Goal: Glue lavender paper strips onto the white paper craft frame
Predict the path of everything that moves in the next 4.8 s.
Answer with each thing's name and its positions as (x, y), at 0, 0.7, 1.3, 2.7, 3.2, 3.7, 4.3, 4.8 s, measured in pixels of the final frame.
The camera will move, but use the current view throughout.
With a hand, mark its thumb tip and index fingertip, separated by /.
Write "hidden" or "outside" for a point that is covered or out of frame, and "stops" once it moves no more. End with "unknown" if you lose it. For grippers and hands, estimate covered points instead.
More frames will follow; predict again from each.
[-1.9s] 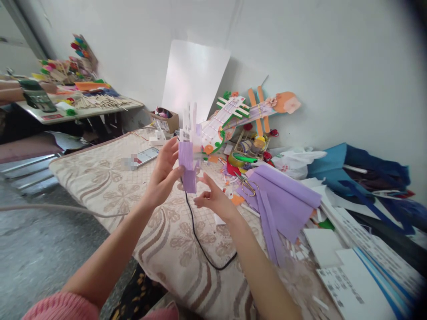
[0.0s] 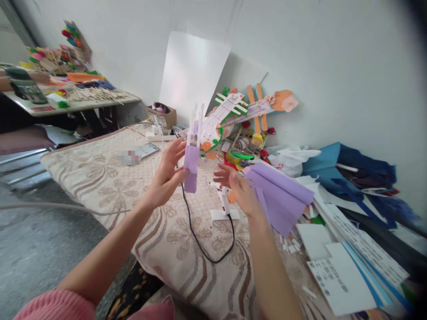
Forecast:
white paper craft frame with lavender strips: (193, 149) (192, 154) (193, 158) (191, 158) (191, 160) (191, 161) stops
left hand: (190, 170)/(183, 141) (188, 178)/(181, 149) (185, 188)/(179, 160) (185, 188)/(178, 158) (186, 188)/(179, 158) (185, 189)/(179, 159) (184, 191)/(178, 161) (183, 196)/(177, 168)
right hand: (228, 172)/(217, 169) (210, 178)/(207, 170) (215, 180)/(213, 175) (216, 205)/(218, 201) (242, 202)/(213, 195) (223, 202)/(224, 197) (217, 204)/(215, 201) (193, 193)/(194, 177)

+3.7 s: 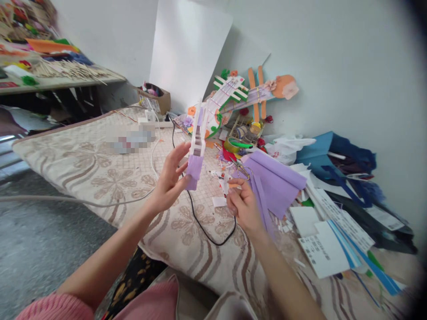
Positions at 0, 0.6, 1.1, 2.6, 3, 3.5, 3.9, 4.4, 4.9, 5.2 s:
white paper craft frame with lavender strips: (197, 148) (197, 147) (198, 150) (199, 158) (199, 159) (196, 160) stops
left hand: (192, 177)/(184, 146) (191, 179)/(183, 148) (190, 185)/(183, 156) unknown
right hand: (229, 190)/(228, 184) (223, 191)/(219, 189) (202, 181)/(203, 165) (207, 197)/(210, 197) (213, 199)/(211, 207) (201, 198)/(197, 196) (200, 203)/(199, 193) (198, 210)/(191, 213) (196, 218)/(186, 222) (211, 208)/(208, 200)

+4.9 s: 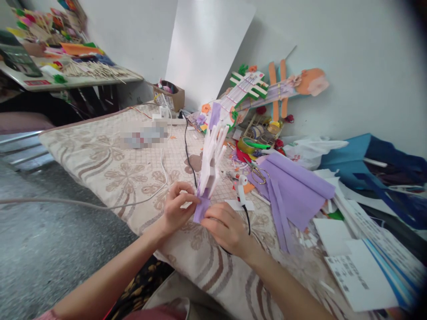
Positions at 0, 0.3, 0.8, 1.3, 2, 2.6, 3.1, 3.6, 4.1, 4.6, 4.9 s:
white hot glue gun: (241, 192) (241, 192) (241, 192) (241, 192) (256, 189) (244, 228) (235, 230) (231, 223) (229, 222) stops
right hand: (209, 221)/(198, 225) (225, 211)/(223, 202) (220, 205)/(213, 192) (244, 196)/(253, 187) (245, 198)/(246, 204) (239, 235)/(240, 234) (233, 236)/(235, 237) (232, 231)/(235, 235) (231, 230)/(238, 238) (229, 229)/(240, 239) (228, 227)/(236, 238)

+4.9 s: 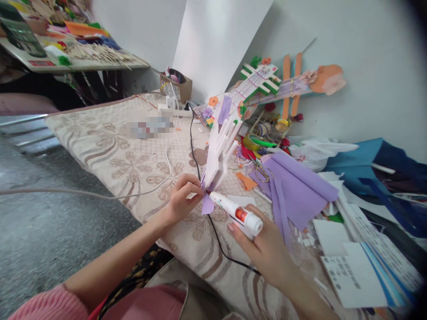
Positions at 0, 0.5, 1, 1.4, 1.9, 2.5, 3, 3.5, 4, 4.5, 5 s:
white hot glue gun: (236, 213) (241, 212) (235, 213) (239, 212) (245, 212) (245, 216) (253, 222) (250, 222) (242, 223) (242, 222) (267, 214)
right hand: (231, 221)/(239, 232) (234, 223)/(243, 233) (230, 221)/(238, 231) (232, 222)/(240, 232) (237, 221)/(244, 231) (237, 226)/(243, 233) (243, 230)/(251, 241) (241, 229)/(250, 241) (235, 232)/(245, 243) (236, 230)/(244, 241) (251, 219)/(252, 222)

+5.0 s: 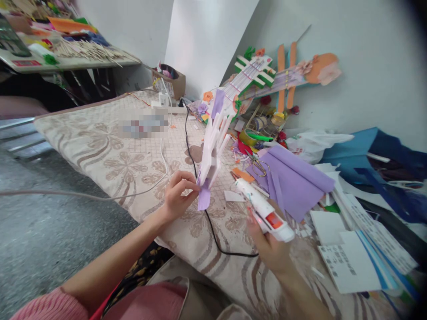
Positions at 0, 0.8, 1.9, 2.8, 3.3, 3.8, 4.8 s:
white hot glue gun: (262, 208) (246, 181) (252, 190) stops
left hand: (198, 185)/(197, 191) (197, 184)/(198, 190) (199, 185)/(196, 180) (201, 186)/(199, 187) (202, 185)/(200, 185) (202, 183)/(201, 185) (203, 181)/(199, 181)
right hand: (247, 214)/(248, 216) (239, 186)/(242, 179) (216, 194)/(220, 191) (216, 190)/(216, 191) (218, 190)/(216, 192) (220, 191)/(222, 186) (210, 186)/(220, 179)

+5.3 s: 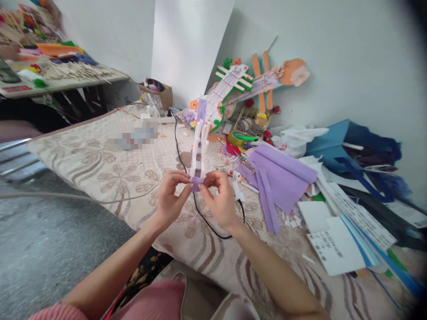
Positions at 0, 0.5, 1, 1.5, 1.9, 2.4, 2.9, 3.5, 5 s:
right hand: (202, 185)/(206, 179) (203, 181)/(206, 176) (206, 180)/(206, 176) (204, 181)/(205, 176) (200, 186)/(204, 178) (197, 192)/(202, 176) (200, 191)/(202, 173) (200, 192)/(203, 172) (204, 187)/(203, 177)

